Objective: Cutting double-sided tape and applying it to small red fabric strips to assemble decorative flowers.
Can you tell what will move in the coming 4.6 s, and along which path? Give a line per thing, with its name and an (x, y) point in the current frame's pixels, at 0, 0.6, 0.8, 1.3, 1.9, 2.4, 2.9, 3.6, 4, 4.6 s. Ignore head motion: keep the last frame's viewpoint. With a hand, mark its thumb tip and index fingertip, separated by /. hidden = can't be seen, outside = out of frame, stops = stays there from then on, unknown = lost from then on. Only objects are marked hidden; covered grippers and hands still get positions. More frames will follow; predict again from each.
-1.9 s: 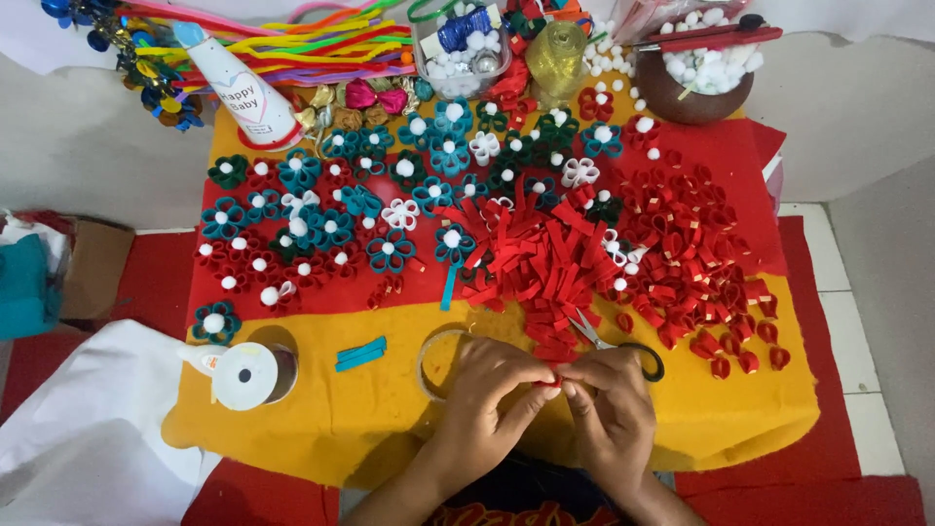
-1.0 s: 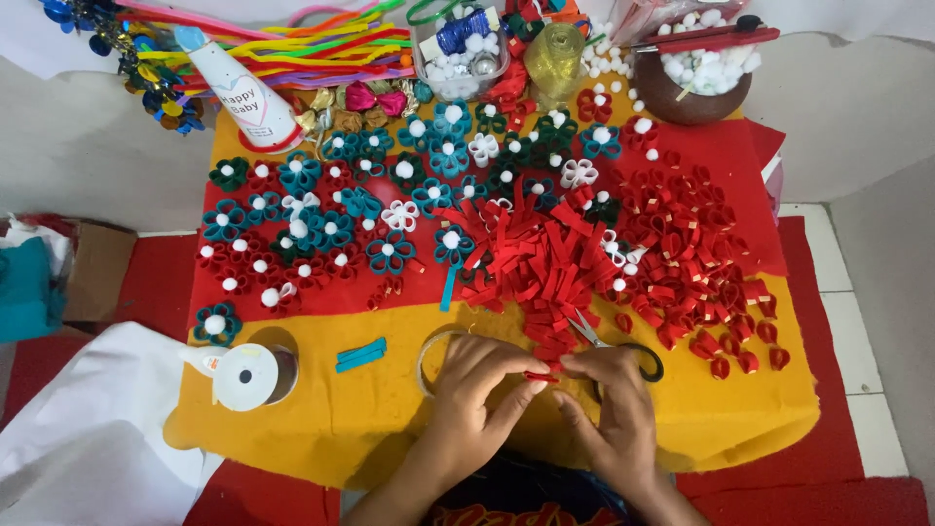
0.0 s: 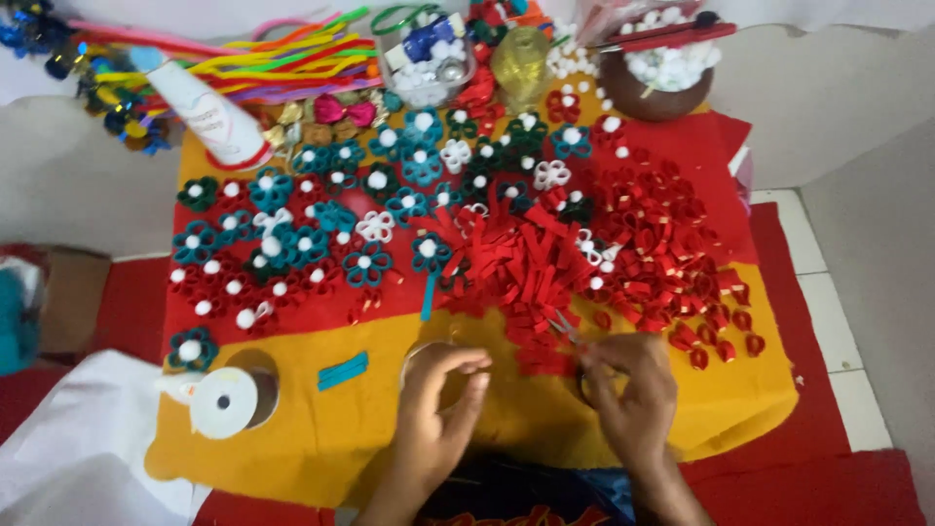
roll of yellow double-sided tape: (432, 374) (441, 375) (437, 376) (474, 396) (493, 426) (483, 412) (477, 427) (504, 458) (502, 468) (465, 393)
black-handled scissors: (579, 345) (579, 345) (579, 345) (583, 353) (584, 402) (582, 404) (600, 395) (580, 439) (576, 454) (548, 405)
small red fabric strip: (571, 348) (712, 301) (709, 309) hidden hidden hidden hidden hidden hidden hidden
small piece of double-sided tape: hidden hidden hidden hidden hidden hidden hidden (542, 399) (541, 407) (543, 359)
left hand: (482, 376)/(483, 358) (440, 390)/(426, 359) (461, 411)/(431, 346) (468, 438)/(448, 356) (480, 477)/(479, 378) (463, 459)/(466, 362) (460, 474)/(463, 378) (479, 500)/(498, 395) (475, 518)/(495, 406) (490, 434)/(460, 358)
right hand: (587, 356)/(591, 353) (714, 295)/(712, 298) (720, 304)/(727, 310) (586, 388)/(600, 349) (610, 381)/(607, 358) (616, 436)/(602, 386) (629, 436)/(608, 391) (603, 484)/(579, 449) (609, 479)/(586, 455) (563, 436)/(548, 370)

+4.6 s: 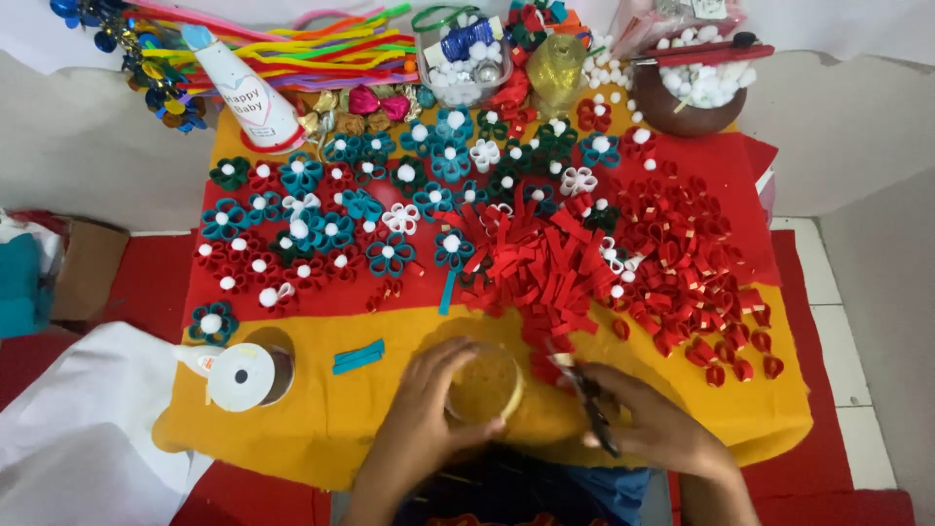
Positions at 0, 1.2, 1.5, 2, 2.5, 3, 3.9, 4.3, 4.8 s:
roll of yellow double-sided tape: (484, 386) (464, 372) stops
black-handled scissors: (584, 394) (585, 352) (565, 354) stops
small red fabric strip: hidden hidden hidden (540, 300) (537, 373) (531, 363) (528, 365) (531, 368) (536, 370)
small piece of double-sided tape: (562, 359) (436, 311) (426, 305) (438, 318) (493, 314) (495, 318) (500, 326) (503, 330) (519, 353)
left hand: (507, 428)/(481, 351) (437, 342)/(432, 310) (443, 343)/(427, 305) (443, 345)/(441, 318) (514, 351)/(498, 316) (507, 354)/(498, 320) (514, 371)/(503, 331) (519, 373)/(506, 335) (526, 374)/(516, 353)
right hand: (579, 436)/(565, 371) (605, 392)/(607, 355) (546, 333)/(550, 308) (549, 301)/(541, 294) (533, 379)/(531, 371) (544, 376)/(540, 365) (537, 371)/(534, 367) (539, 371)/(536, 367) (541, 372)/(542, 361)

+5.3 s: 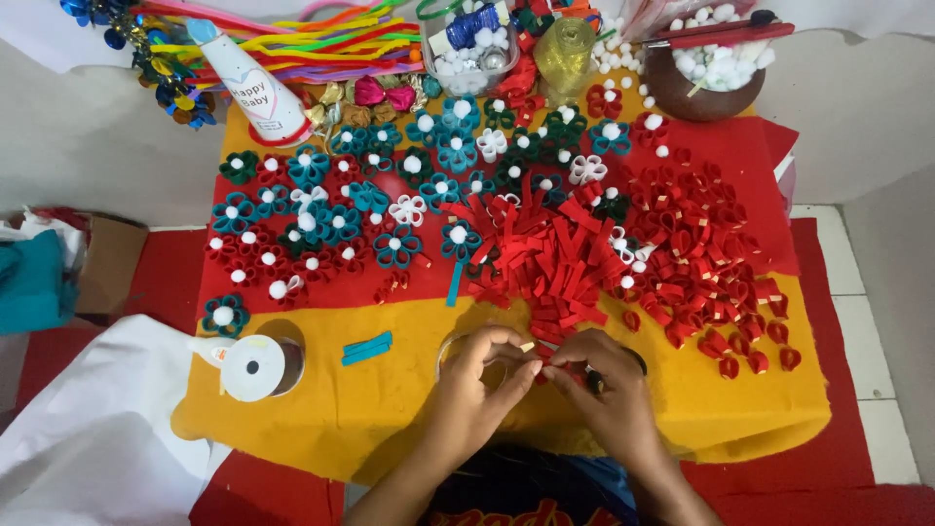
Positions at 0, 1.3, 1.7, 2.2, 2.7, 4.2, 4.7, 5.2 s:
small red fabric strip: (541, 370) (552, 391) (551, 387) (537, 385) (532, 384) (550, 396) (538, 388) (536, 377)
small piece of double-sided tape: (527, 346) (571, 343) (581, 353) (570, 373) (552, 390) hidden hidden hidden
left hand: (537, 368)/(523, 348) (566, 413)/(548, 354) (558, 403)/(552, 377) (540, 385)/(542, 384) (537, 388)/(539, 387) (549, 397)/(542, 396) (536, 392)/(539, 384) (522, 381)/(525, 352)
right hand: (543, 368)/(547, 365) (563, 386)/(584, 346) (569, 391)/(598, 356) (590, 385)/(580, 375) (567, 391)/(562, 385) (562, 403)/(557, 386) (555, 395)/(552, 385) (554, 390)/(555, 381)

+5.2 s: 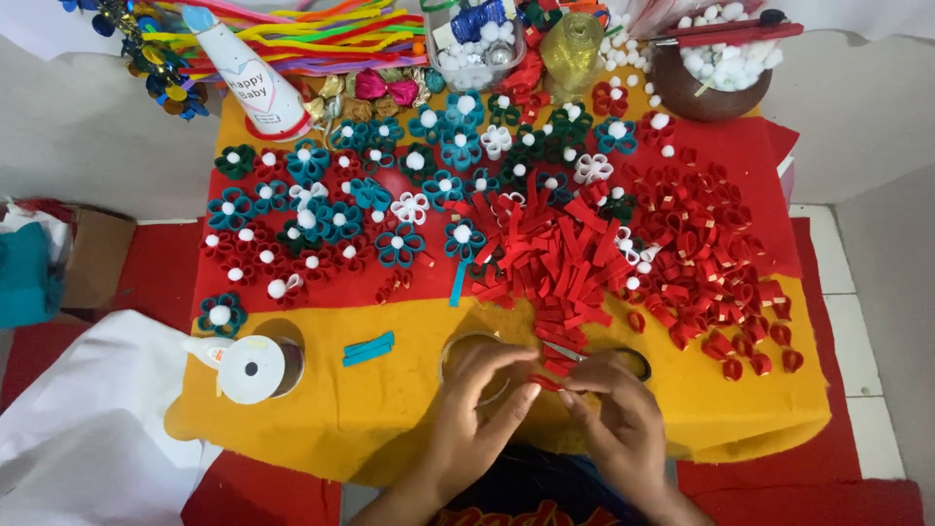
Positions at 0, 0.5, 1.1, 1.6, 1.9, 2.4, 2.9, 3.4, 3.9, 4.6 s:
roll of yellow double-sided tape: (475, 367) (475, 367) (476, 369) (483, 359) (515, 370) (541, 422) (523, 399) (529, 383) (528, 375) (537, 411)
black-handled scissors: (599, 365) (599, 365) (599, 365) (601, 364) (618, 369) (632, 376) (612, 391) (599, 385) (590, 391) (620, 352)
small red fabric strip: (546, 383) (565, 376) (714, 291) hidden hidden hidden hidden hidden hidden hidden
left hand: (534, 388)/(536, 357) (536, 381)/(541, 364) (482, 377)/(465, 340) (506, 400)/(467, 319) (514, 416)/(506, 312) (537, 477)/(539, 362) (519, 437)/(530, 348) (534, 439)/(525, 332) (541, 391)/(547, 338) (534, 438)/(571, 383)
right hand: (565, 395)/(565, 386) (583, 392)/(584, 380) (716, 292)/(714, 284) (611, 387)/(615, 358) (631, 395)/(630, 360) (575, 389)/(579, 384) (574, 386)/(580, 391) (558, 390)/(566, 392) (567, 381)/(567, 387) (586, 367)/(580, 369)

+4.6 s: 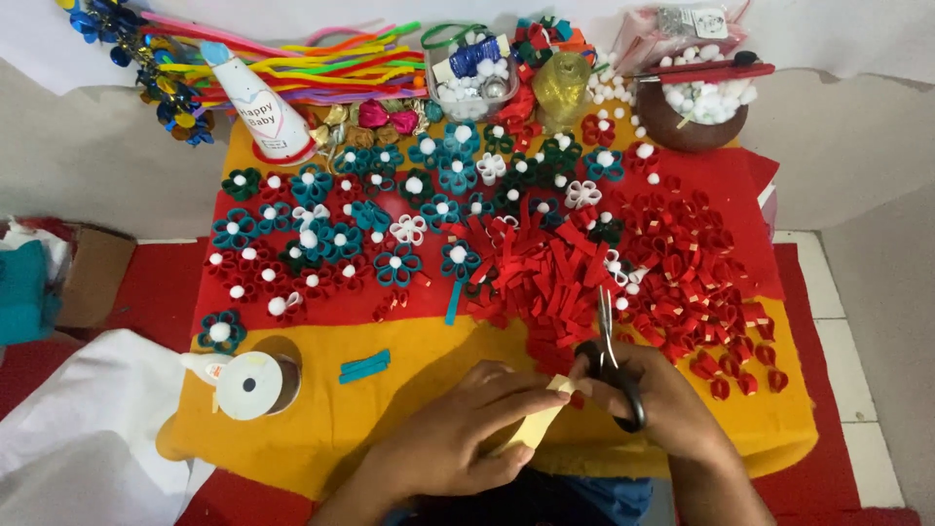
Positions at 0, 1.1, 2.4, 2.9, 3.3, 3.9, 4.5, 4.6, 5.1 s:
roll of yellow double-sided tape: (532, 422) (505, 434) (503, 440) (490, 458) (494, 459) (498, 452) (501, 453) (501, 453) (494, 442)
black-handled scissors: (611, 367) (603, 447) (610, 466) (644, 446) (652, 444) (660, 442) (667, 449) (667, 449) (665, 441)
left hand: (529, 450)/(564, 396) (509, 470)/(542, 390) (500, 475)/(537, 393) (484, 497)/(554, 422) (487, 500)/(565, 429) (486, 495)/(567, 422) (488, 494)/(569, 417) (488, 492)/(569, 414) (478, 479)/(557, 402)
right hand: (579, 383)/(573, 385) (609, 491)/(594, 476) outside/(588, 462) (664, 508)/(676, 456) (672, 503)/(700, 454) (675, 504)/(710, 450) (679, 508)/(708, 458) (680, 508)/(707, 462) (679, 499)/(710, 455)

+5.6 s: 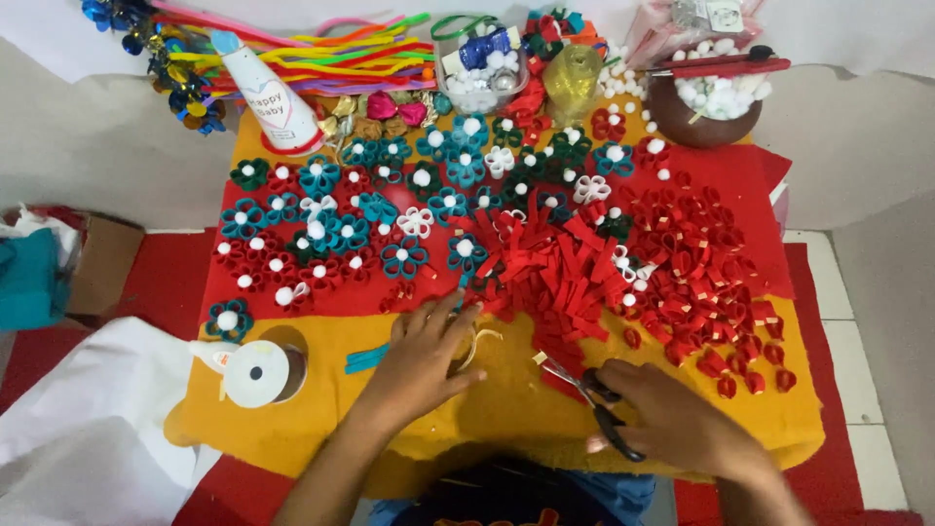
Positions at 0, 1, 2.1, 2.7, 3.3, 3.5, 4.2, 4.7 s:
black-handled scissors: (592, 399) (543, 396) (525, 353) stops
small red fabric strip: hidden hidden hidden (584, 327) (534, 388) (534, 387) (549, 366) (551, 360)
small piece of double-sided tape: (539, 357) (438, 331) (420, 330) (422, 330) (520, 335) stops
left hand: (483, 374)/(478, 306) (449, 360)/(442, 332) (432, 355)/(423, 333) (432, 355)/(423, 333) (529, 374)/(524, 340) (537, 374)/(529, 343) (539, 372)/(531, 331) (543, 373)/(528, 333)
right hand: (579, 449)/(600, 417) (552, 431)/(550, 407) (569, 360)/(572, 349) (583, 327)/(584, 321) (543, 406)/(539, 394) (549, 402)/(545, 393) (558, 372)/(557, 372) (559, 369)/(556, 371)

